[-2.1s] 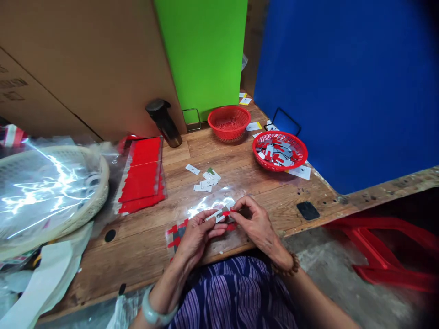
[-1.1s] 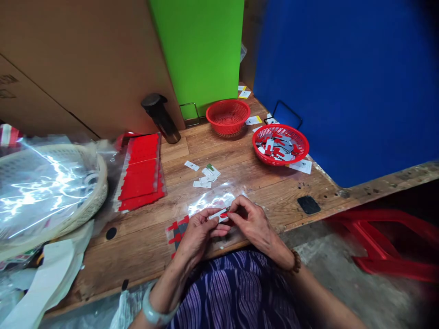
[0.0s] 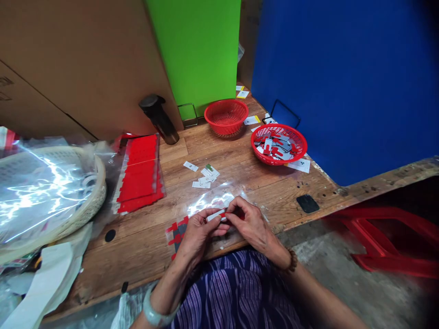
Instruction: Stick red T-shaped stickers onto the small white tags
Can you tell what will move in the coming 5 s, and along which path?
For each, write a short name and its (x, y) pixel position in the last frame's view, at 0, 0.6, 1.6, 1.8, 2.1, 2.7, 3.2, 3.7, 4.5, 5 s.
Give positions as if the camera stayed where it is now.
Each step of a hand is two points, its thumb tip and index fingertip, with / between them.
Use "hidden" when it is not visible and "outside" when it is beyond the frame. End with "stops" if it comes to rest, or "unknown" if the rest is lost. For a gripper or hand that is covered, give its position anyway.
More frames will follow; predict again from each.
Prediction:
right hand: (230, 213)/(229, 215) (229, 213)/(229, 215) (227, 216)/(227, 223) (230, 213)/(229, 219) (230, 209)/(230, 213) (229, 209)/(229, 212) (226, 209)/(226, 213) (229, 206)/(228, 196) (219, 210)/(222, 222) (216, 213)/(220, 220)

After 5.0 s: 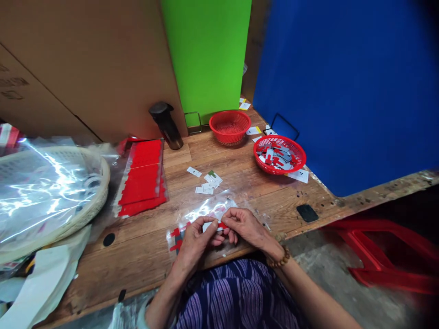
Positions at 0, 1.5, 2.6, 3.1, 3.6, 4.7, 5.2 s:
small white tag: (213, 226) (236, 164) (238, 162) (242, 164) (247, 165) hidden hidden
small white tag: (207, 186) hidden (212, 220) (213, 221) (216, 224) (224, 218) (225, 217)
red T-shaped sticker: (221, 225) hidden hidden hidden (244, 163) hidden hidden
left hand: (220, 223)/(218, 222) (210, 216)/(209, 216) (214, 221)/(210, 217) (216, 223)/(212, 218) (219, 226)/(213, 222) (228, 217)/(221, 214) (230, 219)/(223, 214)
right hand: (221, 219)/(224, 226) (216, 187)/(215, 186) (243, 165)/(240, 164) (231, 168)/(232, 163) (255, 166)/(250, 160) (248, 222)/(244, 225) (245, 223)/(242, 224)

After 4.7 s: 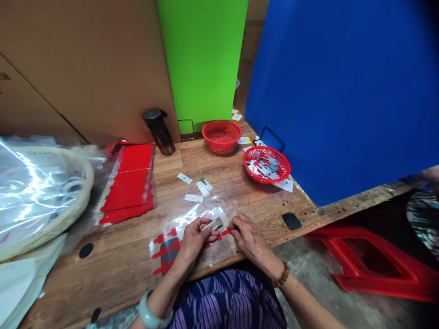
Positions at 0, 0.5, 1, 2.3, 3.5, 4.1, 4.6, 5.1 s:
small white tag: (213, 226) (213, 225) (213, 223) (206, 236) stops
red T-shaped sticker: (226, 232) (224, 233) (225, 236) (212, 237) stops
left hand: (216, 225)/(210, 222) (218, 227)/(212, 222) (218, 226)/(212, 220) (213, 244)/(211, 230) (213, 243)/(209, 230) (212, 236)/(207, 229) stops
right hand: (235, 230)/(231, 233) (233, 231)/(230, 233) (234, 240)/(232, 245) (219, 234)/(219, 236) (218, 232)/(218, 236) (217, 234)/(217, 237) (219, 231)/(215, 233) (218, 230)/(214, 231)

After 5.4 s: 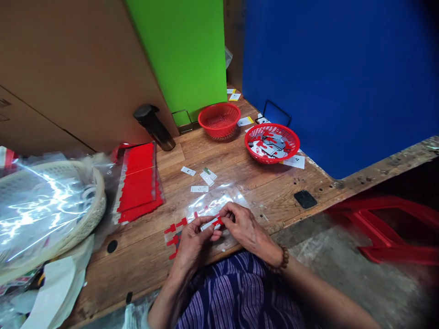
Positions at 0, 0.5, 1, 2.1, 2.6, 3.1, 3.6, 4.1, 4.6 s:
small white tag: (211, 224) (210, 225) (211, 231) (209, 273) (207, 268) (240, 165) hidden hidden hidden
small white tag: (200, 189) (200, 189) (200, 189) (200, 189) (200, 189) (200, 189) (198, 189) (198, 190) (214, 218)
clear sheet of red T-shaped stickers: (202, 228) (202, 228) (202, 228) (202, 228) (202, 228) (201, 230) (213, 225) (207, 228) (205, 227)
red T-shaped sticker: (218, 222) (219, 221) (224, 229) (221, 269) (215, 269) (245, 170) hidden hidden hidden
left hand: (217, 226)/(214, 218) (216, 226)/(211, 219) (219, 234)/(217, 225) (218, 281)/(216, 258) (215, 272)/(215, 258) (203, 235)/(206, 223) (224, 233)/(228, 217) (201, 219)/(207, 217) (208, 219)/(206, 218)
right hand: (225, 217)/(221, 218) (225, 212)/(224, 200) (224, 222)/(223, 227) (232, 263)/(222, 253) (216, 255)/(224, 258) (247, 175)/(249, 177) (205, 189)/(203, 187) (207, 189)/(205, 192) (218, 222)/(211, 212)

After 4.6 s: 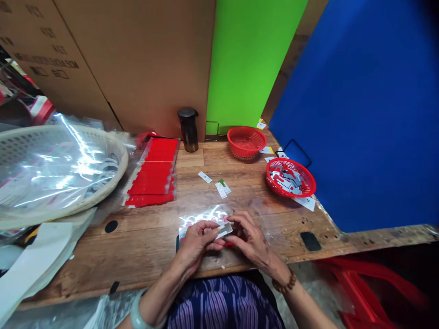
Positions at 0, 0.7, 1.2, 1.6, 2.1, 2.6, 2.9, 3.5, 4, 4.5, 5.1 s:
small white tag: (224, 230) (221, 235) (221, 211) (222, 211) (221, 210) (220, 219) (219, 227) (221, 228) (221, 228) (221, 229) (218, 227)
red T-shaped sticker: hidden hidden (234, 216) (233, 217) (233, 218) (235, 221) (229, 227) (228, 228) (228, 228) (227, 228) (226, 225)
left hand: (223, 230)/(218, 228) (226, 235)/(220, 231) (227, 213)/(219, 208) (226, 214)/(221, 208) (226, 214)/(220, 208) (226, 226)/(221, 214) (225, 236)/(221, 221) (229, 236)/(224, 222) (230, 236)/(225, 222) (230, 235)/(225, 222) (228, 228)/(222, 222)
right hand: (230, 236)/(226, 224) (233, 239)/(230, 226) (241, 215)/(238, 217) (241, 216)/(236, 216) (240, 222)/(240, 225) (241, 223)/(244, 223) (235, 225)/(238, 225) (235, 226)/(236, 228) (235, 227)/(236, 229) (235, 227)/(235, 228) (231, 230)/(231, 232)

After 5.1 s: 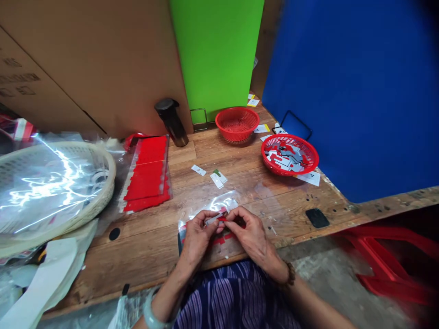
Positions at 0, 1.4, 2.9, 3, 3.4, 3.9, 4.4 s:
small white tag: (215, 219) (216, 222) (230, 207) hidden hidden hidden hidden
red T-shaped sticker: (222, 217) (223, 221) (236, 206) hidden hidden hidden hidden
right hand: (228, 221)/(227, 224) (230, 217)/(228, 217) (236, 214)/(239, 212) unknown

